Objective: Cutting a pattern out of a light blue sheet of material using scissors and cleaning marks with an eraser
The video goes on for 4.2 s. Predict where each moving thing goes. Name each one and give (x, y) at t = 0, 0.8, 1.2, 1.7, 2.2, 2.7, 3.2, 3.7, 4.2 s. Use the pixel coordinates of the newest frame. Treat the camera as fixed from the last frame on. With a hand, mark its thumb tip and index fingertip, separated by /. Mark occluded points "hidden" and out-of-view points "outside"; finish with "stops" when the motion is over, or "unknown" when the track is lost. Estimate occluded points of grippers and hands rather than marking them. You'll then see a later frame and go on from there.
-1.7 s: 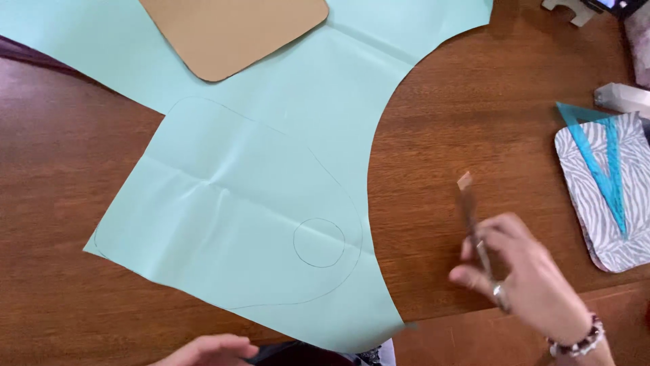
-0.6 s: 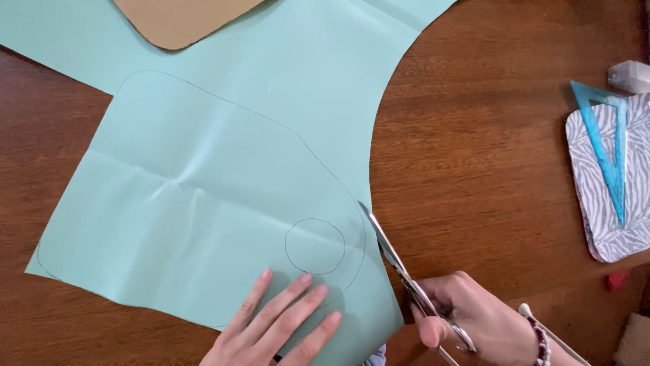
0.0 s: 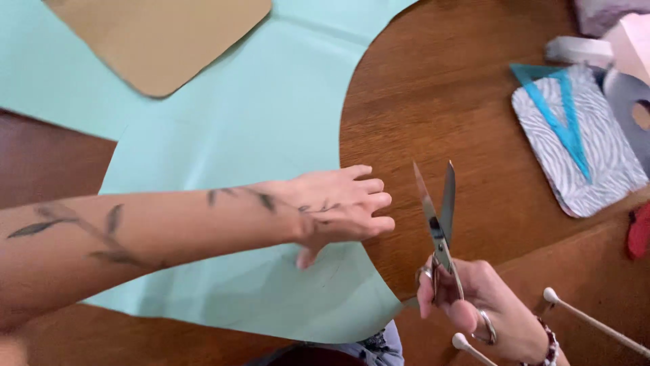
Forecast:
metal scissors: (440, 244) (484, 258) (424, 262) (396, 263) (409, 257) (435, 287) (448, 287) (444, 294) (442, 294)
large light blue sheet: (234, 142) (259, 132) (261, 135) (263, 135) (260, 152) (320, 150) (290, 143) stops
left hand: (294, 269)/(366, 227) (384, 190)/(384, 159) (402, 143)/(399, 116) (398, 83)/(387, 53) (366, 80)/(334, 51) (298, 130)/(289, 55) (206, 280)/(220, 209) (224, 234)/(256, 214) (246, 222)/(269, 216)
right hand: (465, 312)/(431, 316) (460, 306)/(429, 280) (356, 279)/(371, 269) (308, 259)/(350, 252) (309, 274)/(348, 260) (336, 277)/(349, 244) (354, 289)/(355, 277) (350, 297)/(353, 283) (346, 293)/(361, 274)

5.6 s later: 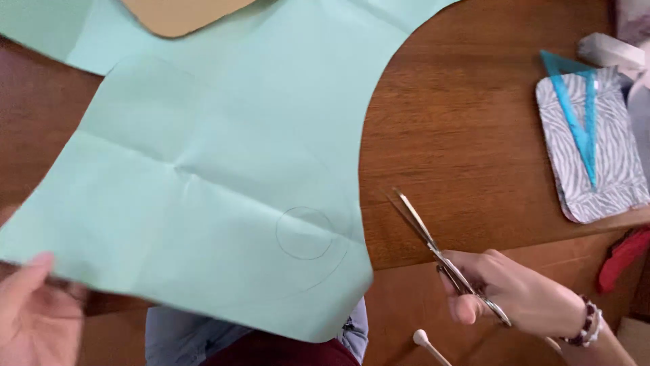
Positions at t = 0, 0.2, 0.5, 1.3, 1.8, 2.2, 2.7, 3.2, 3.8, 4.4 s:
metal scissors: (443, 259) (435, 263) (416, 230) (400, 211) (369, 201) (373, 203) (345, 178) (347, 184) (349, 188) (352, 189)
large light blue sheet: (234, 132) (238, 131) (240, 125) (232, 110) (204, 96) (201, 93) (194, 89) (198, 93) (190, 91) (188, 90)
left hand: (47, 258)/(32, 217) (192, 285)/(165, 254) (351, 290)/(328, 214) (319, 248)/(288, 197) (271, 234)/(256, 201) (263, 228)/(251, 203) (227, 222)/(252, 207) (250, 238)/(260, 218) (239, 232)/(259, 219) (241, 231)/(259, 219)
right hand: (443, 300)/(462, 301) (455, 303)/(465, 301) (418, 267)/(451, 268) (415, 267)/(450, 221) (373, 249)/(417, 213) (394, 245)/(424, 209) (360, 206)/(392, 199) (381, 210)/(399, 190) (385, 225)/(400, 189) (363, 241)/(400, 191)

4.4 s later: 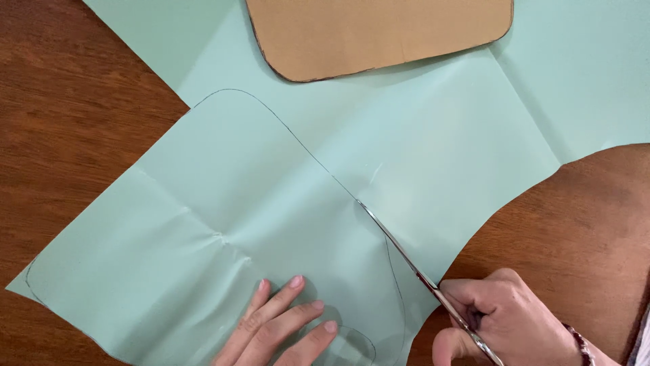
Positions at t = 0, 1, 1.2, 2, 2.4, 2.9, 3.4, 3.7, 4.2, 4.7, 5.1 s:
metal scissors: (426, 280) outside outside (532, 365) (482, 323) (435, 257) (416, 249) (420, 247) (424, 253) stops
large light blue sheet: (315, 163) (356, 249) (356, 249) (352, 248) (339, 219) (295, 159) (302, 115) (298, 109) (303, 109) stops
left hand: (313, 340)/(334, 326) outside outside outside/(356, 300) (361, 357)/(353, 311) outside/(339, 310) (315, 353)/(292, 224) (313, 340)/(293, 222) (314, 334)/(294, 221) (312, 329)/(294, 222) (296, 311)/(289, 220)
right hand: (418, 346)/(489, 323) outside outside outside outside (460, 327)/(484, 288) (421, 322)/(475, 286) (413, 326)/(481, 286) (432, 314)/(485, 291) (419, 311)/(481, 300) (431, 307)/(481, 302)

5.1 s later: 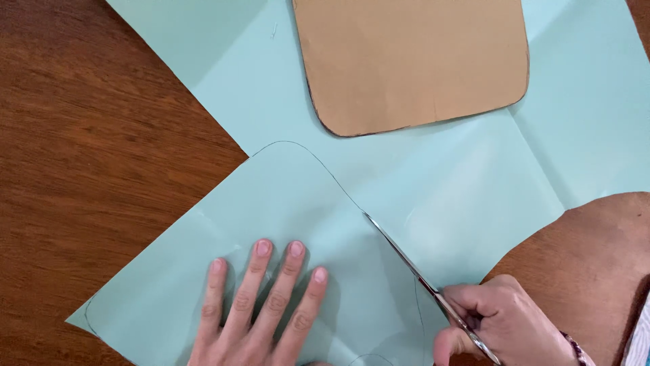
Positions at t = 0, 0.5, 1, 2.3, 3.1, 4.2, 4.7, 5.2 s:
metal scissors: (430, 288) (420, 271) (408, 261) (409, 257) (347, 196) (346, 199) (351, 198) (362, 195)
large light blue sheet: (350, 178) (344, 173) (345, 168) (344, 163) (296, 118) (276, 115) (272, 113) (268, 110)
left hand: (332, 355)/(322, 265) (301, 334)/(321, 270) (302, 332)/(320, 271) (244, 260)/(238, 182) (272, 191)/(302, 131) (267, 195)/(296, 133) stops
right hand: (437, 339)/(485, 337) (418, 347)/(475, 313) (409, 327)/(460, 309) (408, 310)/(455, 311) (363, 240)/(385, 223) (355, 244)/(386, 226) (359, 233)/(392, 223) (375, 231)/(405, 211)

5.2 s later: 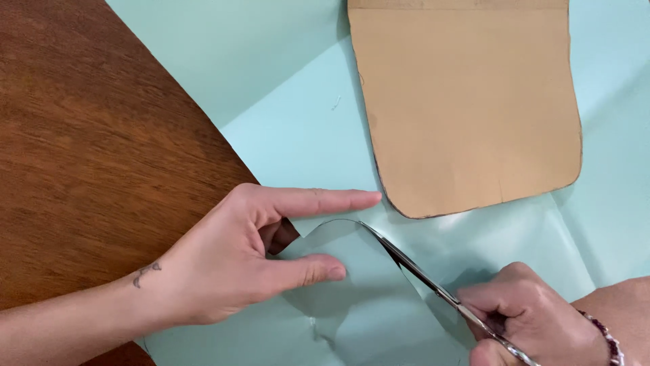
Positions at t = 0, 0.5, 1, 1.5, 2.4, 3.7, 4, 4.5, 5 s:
metal scissors: (447, 297) (439, 288) (422, 270) (424, 269) (443, 266) (457, 234) (460, 231) (442, 237) (429, 241)
large light blue sheet: (355, 173) (343, 161) (341, 160) (345, 167) (339, 175) stops
left hand: (344, 271)/(378, 207) (348, 275)/(366, 190) (348, 279)/(347, 137) (347, 281)/(355, 148) (342, 281)/(353, 154) (338, 283)/(347, 149) (338, 282)/(347, 149) (338, 283)/(348, 147) (336, 287)/(348, 150)
right hand: (471, 347)/(509, 327) (468, 337)/(490, 329) (461, 328)/(466, 320) (458, 321)/(480, 310) (503, 303)/(508, 295) (533, 278)/(540, 206) (521, 302)/(538, 203) (524, 290)/(515, 218) (489, 312)/(498, 219)

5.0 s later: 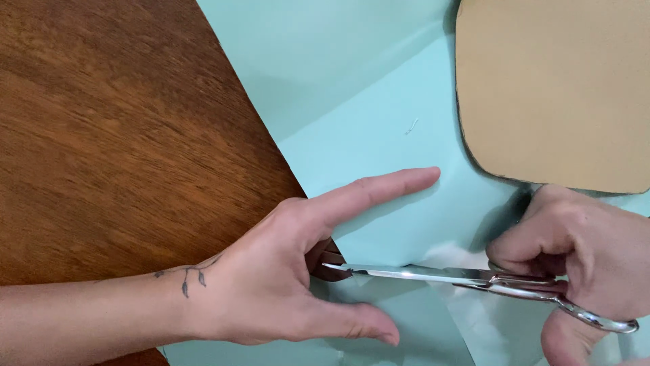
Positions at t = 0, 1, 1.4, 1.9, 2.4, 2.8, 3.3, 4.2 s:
metal scissors: (475, 279) outside hidden hidden hidden hidden hidden hidden
left hand: (398, 339)/(428, 175) outside/(335, 308) (585, 337)/(464, 352) unknown
right hand: outside/(564, 269) outside unknown

